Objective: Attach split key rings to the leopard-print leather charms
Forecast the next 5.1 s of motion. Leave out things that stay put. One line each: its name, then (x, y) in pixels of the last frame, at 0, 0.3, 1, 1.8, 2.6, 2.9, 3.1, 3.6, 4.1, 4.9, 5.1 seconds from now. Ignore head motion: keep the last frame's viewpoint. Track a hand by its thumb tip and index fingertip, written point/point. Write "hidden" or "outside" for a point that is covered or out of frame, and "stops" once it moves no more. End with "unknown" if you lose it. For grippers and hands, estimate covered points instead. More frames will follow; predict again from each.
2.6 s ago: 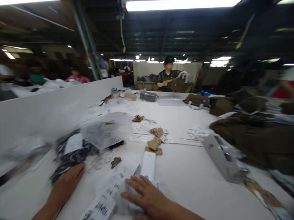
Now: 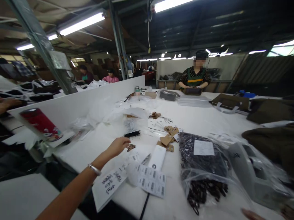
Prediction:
translucent plastic bag of brown tags: (132, 117) (132, 117) (122, 115) (135, 109) (138, 115) (139, 119) stops
bunch of silver split key rings: (119, 144) (119, 144) (119, 144) (119, 144) (120, 142) (124, 142) (123, 142) (126, 140) (119, 146) (120, 146) (121, 141)
sheet of barcode stickers: (149, 180) (142, 177) (147, 177) (147, 177) (147, 177) (147, 177) (147, 177) (146, 179) (145, 176) stops
left hand: (132, 145)/(134, 146) (131, 150)/(134, 145) (124, 126)/(130, 118) (116, 122)/(114, 117) (123, 141)/(123, 135) (121, 143)/(122, 139) (125, 144)/(123, 136) (130, 141)/(128, 131) (120, 152)/(119, 140) (121, 148)/(122, 146) (121, 145)/(122, 144)

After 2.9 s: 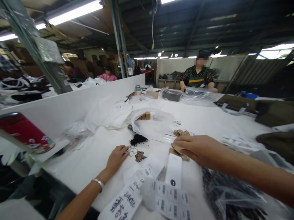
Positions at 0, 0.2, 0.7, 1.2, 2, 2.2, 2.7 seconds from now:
bunch of silver split key rings: (131, 150) (130, 150) (135, 148) (126, 156) (127, 156) (128, 150) (149, 156)
left hand: (128, 152)/(128, 146) (132, 152)/(129, 143) (138, 148)/(135, 136) (128, 163)/(126, 148) (128, 157)/(130, 155) (129, 153)/(129, 152) (153, 146)/(151, 147)
right hand: (182, 150)/(173, 147) (211, 179)/(195, 174) (184, 206)/(174, 201) (136, 154)/(136, 151) (139, 151)/(133, 151) (154, 156)/(149, 154) outside

